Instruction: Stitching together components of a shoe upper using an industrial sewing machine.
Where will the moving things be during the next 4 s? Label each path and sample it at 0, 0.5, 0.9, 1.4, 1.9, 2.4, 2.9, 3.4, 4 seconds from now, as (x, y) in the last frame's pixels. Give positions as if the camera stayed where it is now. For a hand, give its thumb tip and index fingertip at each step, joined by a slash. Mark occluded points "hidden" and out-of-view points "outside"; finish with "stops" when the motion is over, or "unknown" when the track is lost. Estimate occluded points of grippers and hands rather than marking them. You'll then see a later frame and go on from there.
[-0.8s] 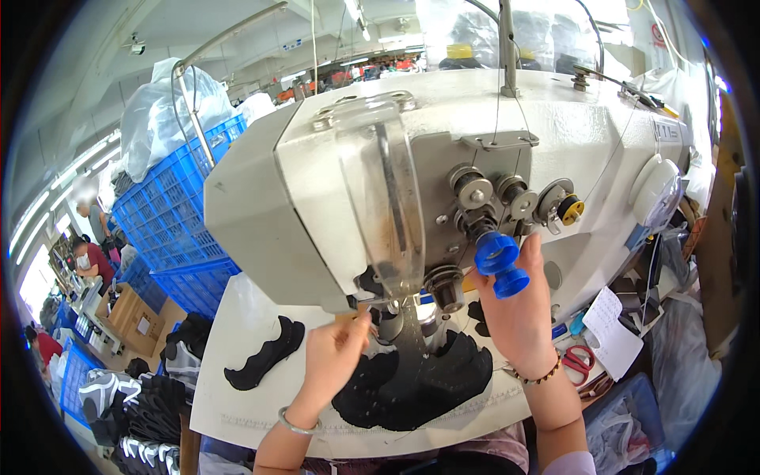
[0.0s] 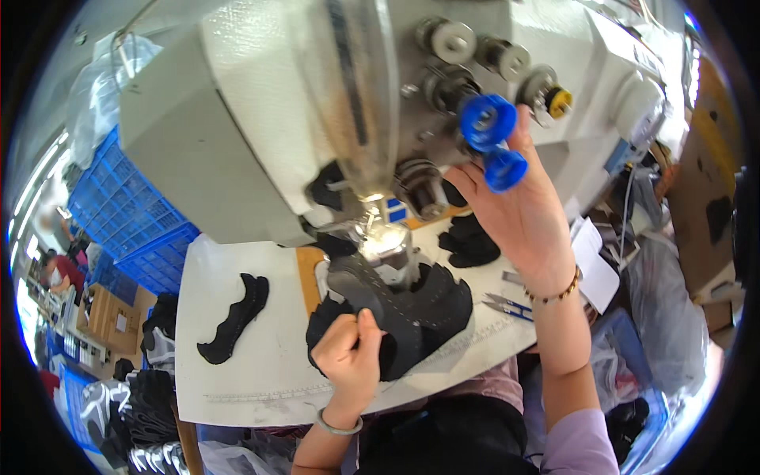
black curved shoe upper piece with grey lining: (378, 303) (372, 296) (367, 285) (362, 277) (358, 274) (371, 262) (350, 295) (312, 333) (331, 355)
blue-handled thread snips: (511, 308) (520, 315) (406, 299) (387, 284) (394, 280) (396, 276) (380, 273) (389, 302) (324, 332)
left hand: (366, 311)/(364, 342) (342, 287)/(350, 306) (350, 281)/(349, 304) (346, 288)/(359, 291) (345, 287)/(360, 292) (361, 283)/(360, 270) (323, 289)/(310, 275) (300, 315)/(322, 279) (300, 325)/(324, 316)
right hand: (524, 113)/(472, 110) (529, 323)/(529, 314) (411, 315)/(415, 280) (393, 299)/(403, 280) (392, 295)/(405, 275) (416, 273)/(419, 270) (398, 290)/(395, 262) (366, 325)/(384, 287) (323, 337)/(320, 321)

